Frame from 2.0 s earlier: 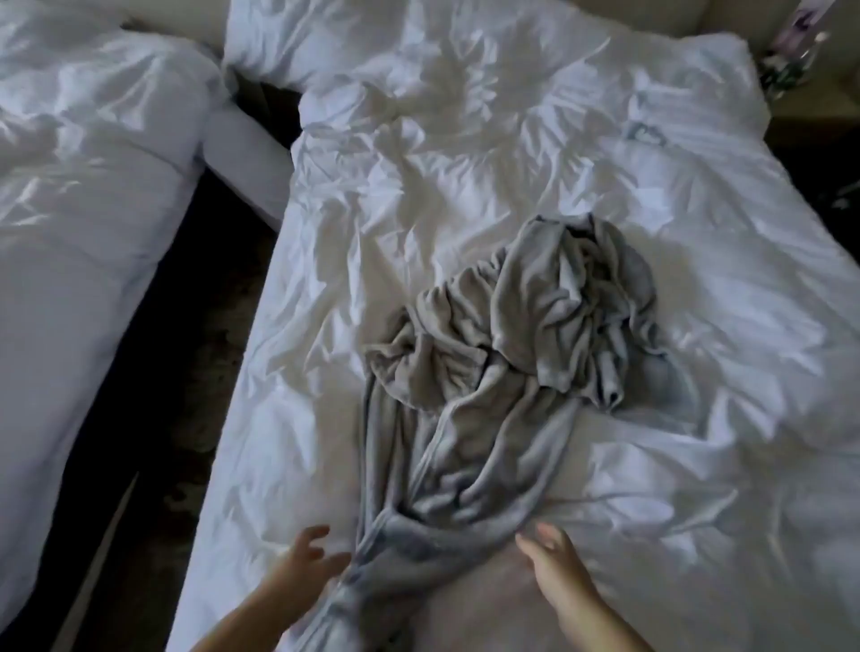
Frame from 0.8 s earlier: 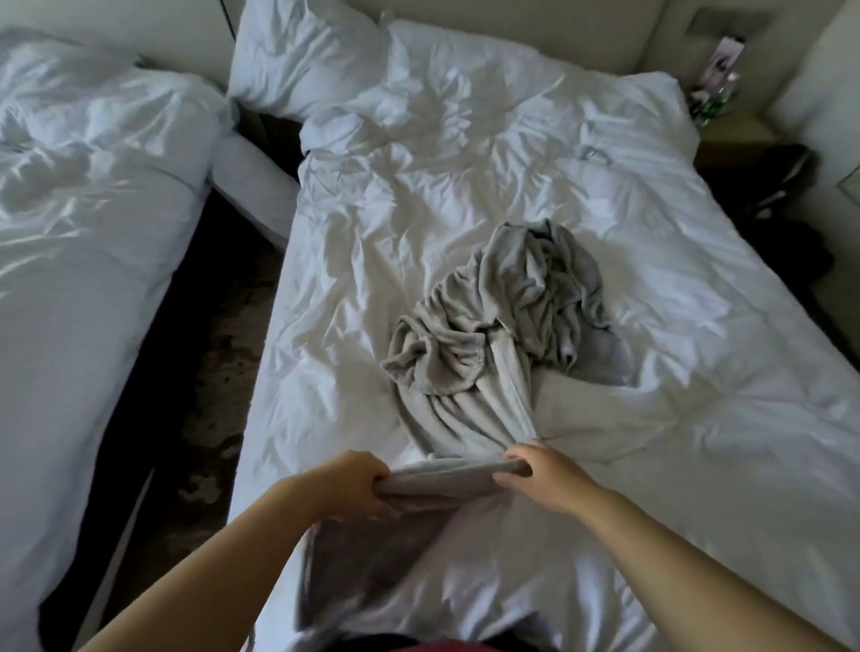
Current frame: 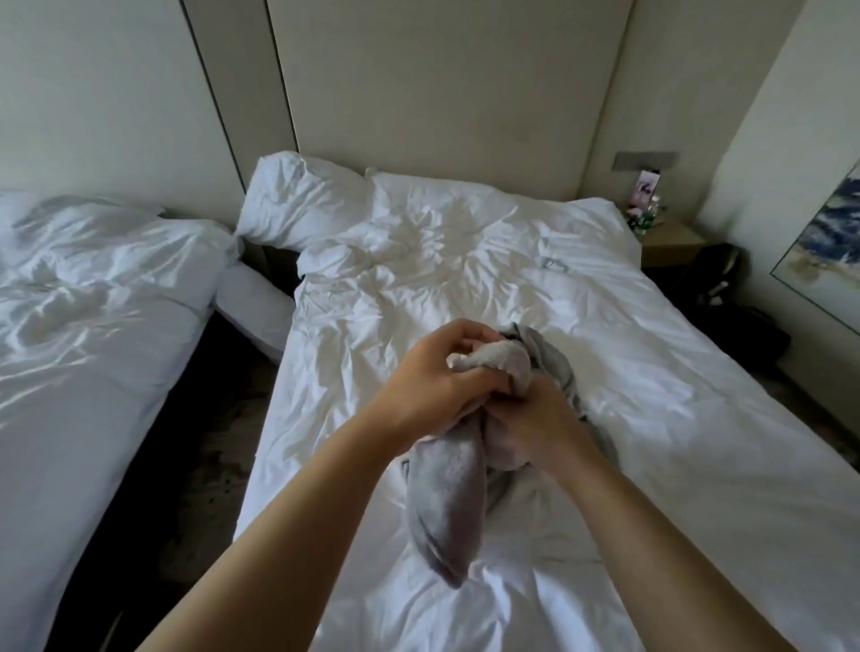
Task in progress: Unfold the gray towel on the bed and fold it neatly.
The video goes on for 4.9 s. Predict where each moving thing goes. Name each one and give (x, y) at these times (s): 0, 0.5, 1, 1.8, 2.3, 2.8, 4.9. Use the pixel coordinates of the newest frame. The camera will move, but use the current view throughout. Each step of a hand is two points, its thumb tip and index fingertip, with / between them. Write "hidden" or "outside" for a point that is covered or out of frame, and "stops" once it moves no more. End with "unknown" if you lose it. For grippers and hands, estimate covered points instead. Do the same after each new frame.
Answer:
gray towel: (481, 437) (523, 399) (497, 402) (534, 435) (532, 452) (487, 477) (484, 298)
left hand: (506, 374)/(502, 348) (498, 467)/(496, 449) (519, 397)/(521, 435) (433, 524)/(426, 519) (358, 480)/(380, 487) (362, 571)/(364, 566) (376, 200)/(370, 197)
right hand: (476, 394)/(465, 397) (611, 336)/(583, 336) (512, 447)/(539, 338) (666, 342)/(637, 329) (703, 401)/(699, 405) (596, 565)/(634, 609) (600, 148)/(611, 161)

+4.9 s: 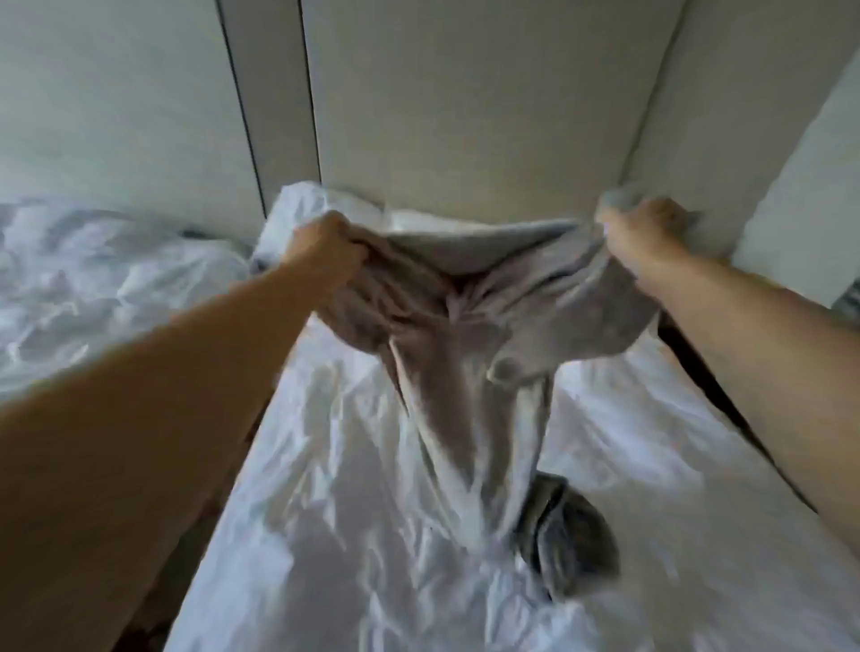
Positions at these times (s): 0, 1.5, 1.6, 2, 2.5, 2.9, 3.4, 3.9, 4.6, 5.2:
gray towel: (477, 363) (528, 508) (528, 508) (540, 511) (537, 507) (536, 459) (520, 423) (510, 424) (506, 439) (506, 481)
right hand: (606, 227)/(618, 239) outside outside outside outside (562, 588)/(563, 587) (456, 525)/(462, 525) (483, 491)/(487, 472) (496, 491)/(496, 496) (519, 488)/(509, 473)

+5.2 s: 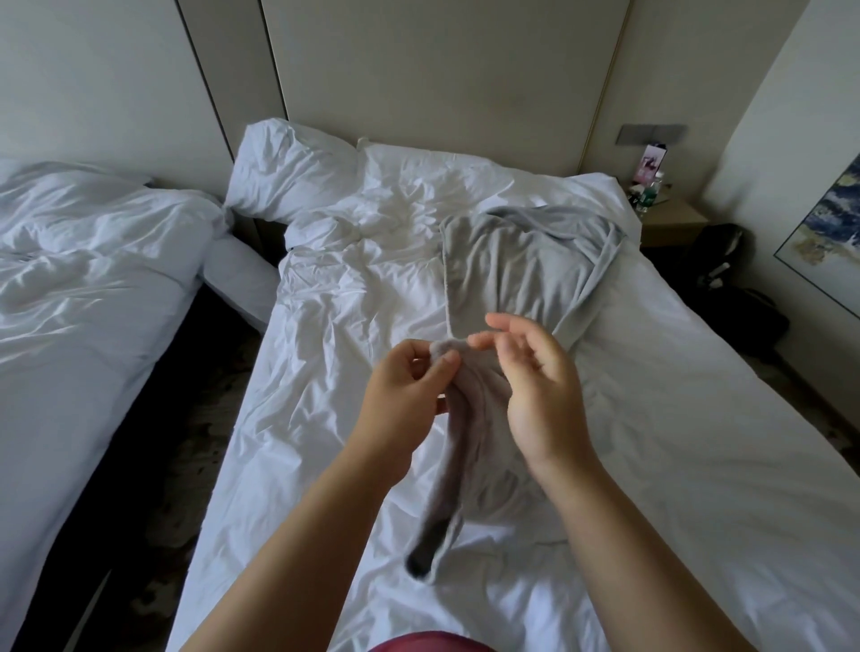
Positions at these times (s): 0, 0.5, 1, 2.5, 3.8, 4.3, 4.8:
gray towel: (490, 363) (495, 339) (468, 418) hidden (475, 447) (461, 504) outside
left hand: (454, 351)/(453, 359) (384, 313)/(393, 310) (265, 577)/(280, 572) unknown
right hand: (496, 337)/(486, 321) (490, 418)/(486, 409) (618, 584)/(605, 580) unknown

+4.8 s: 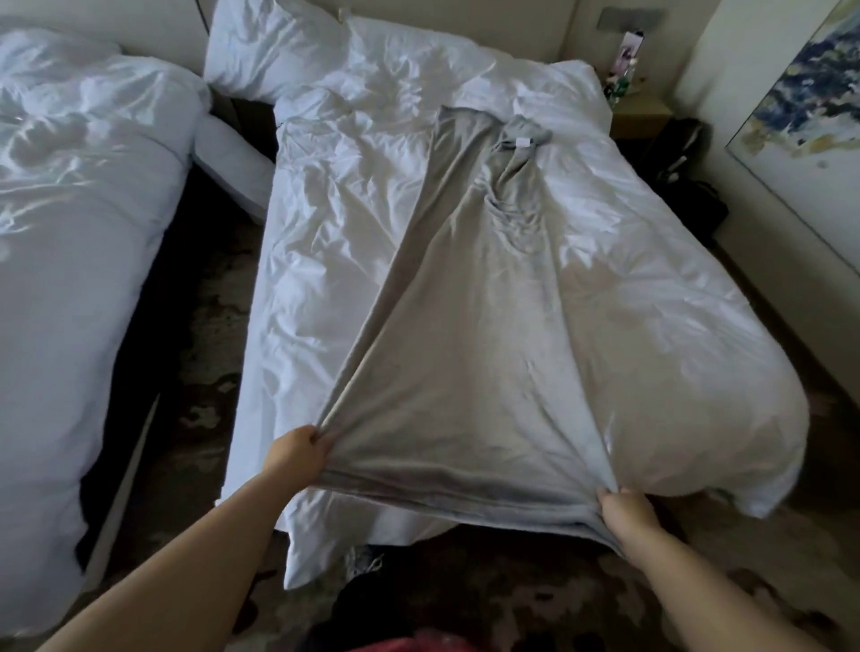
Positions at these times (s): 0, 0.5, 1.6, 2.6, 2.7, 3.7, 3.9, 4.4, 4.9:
gray towel: (464, 336) (468, 386) (444, 299) (429, 313) (430, 318) (476, 312) (479, 306) (482, 267) (499, 269)
left hand: (327, 433)/(320, 446) (302, 596)/(300, 612) (358, 391)/(371, 379) (359, 477)/(347, 488) (336, 506)/(324, 511) (414, 313)/(405, 315) (423, 293)/(417, 299) (386, 253)/(383, 252) (390, 194)/(406, 198)
right hand: (601, 492)/(605, 502) (619, 612)/(614, 618) (406, 371)/(395, 376) (367, 368)/(357, 377) (364, 370)/(354, 378) (556, 317)/(557, 330) (549, 287)/(539, 296) (605, 258)/(589, 254) (647, 194)/(630, 192)

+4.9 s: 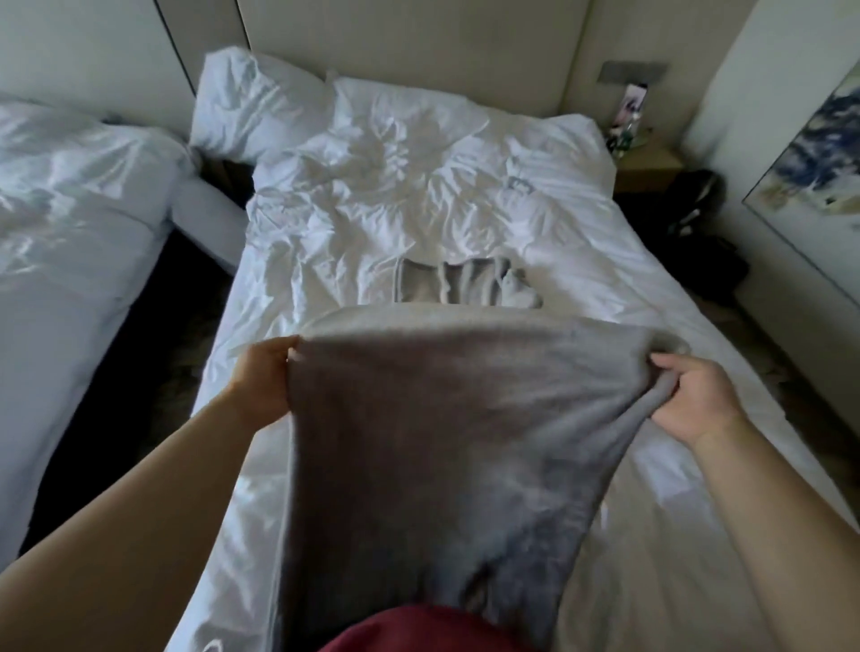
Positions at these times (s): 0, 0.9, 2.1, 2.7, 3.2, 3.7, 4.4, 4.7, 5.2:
gray towel: (450, 430) (451, 484) (463, 401) (459, 415) (461, 442) (471, 413) (408, 407) (410, 407) (414, 398)
left hand: (307, 339)/(324, 348) (348, 506)/(350, 516) (406, 363)/(421, 356) (432, 342)/(427, 347) (452, 337)/(457, 349) (497, 263)/(499, 275) (383, 264)/(380, 248) (391, 263)/(394, 250) (389, 255)/(391, 240)
right hand: (643, 347)/(621, 342) (576, 558)/(579, 573) (520, 381)/(518, 386) (476, 362)/(482, 366) (494, 402)/(500, 409) (518, 246)/(507, 245) (449, 330)/(426, 317) (437, 300)/(419, 266) (422, 327)/(429, 306)

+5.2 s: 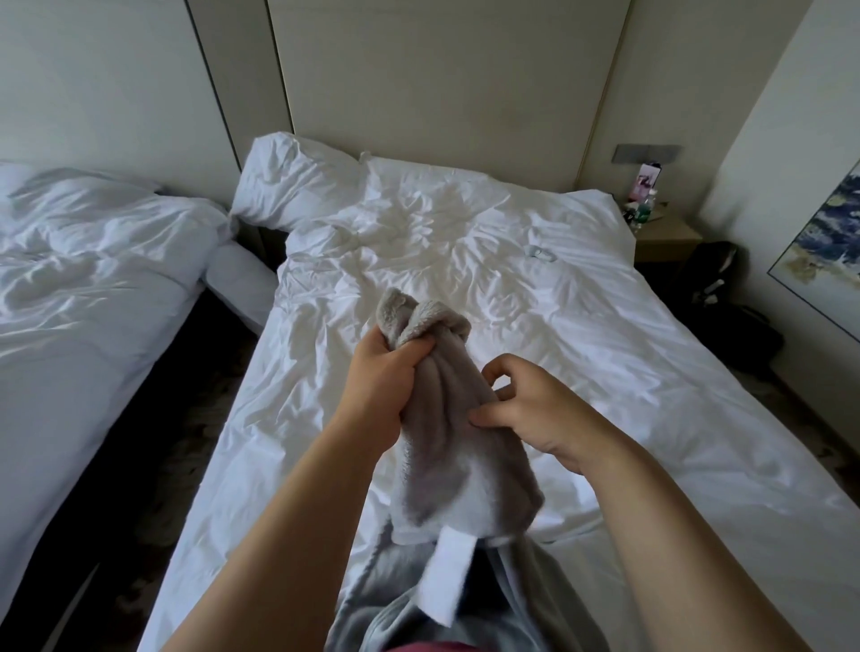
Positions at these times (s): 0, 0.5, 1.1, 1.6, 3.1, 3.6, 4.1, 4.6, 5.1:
gray towel: (457, 497) (449, 510) (458, 512) (466, 506) (452, 490) (398, 360) (397, 303) (384, 228) (457, 18)
left hand: (431, 335)/(434, 320) (407, 343)/(411, 331) (420, 324)/(431, 337) (444, 334)/(449, 347) (429, 298)/(436, 323) (276, 85)/(304, 102) outside outside outside
right hand: (465, 413)/(473, 390) (489, 427)/(431, 402) (513, 339)/(510, 330) (468, 357)/(464, 356) (434, 404)/(426, 387) (454, 357)/(461, 351) (535, 226)/(560, 228) (622, 218)/(642, 216) outside

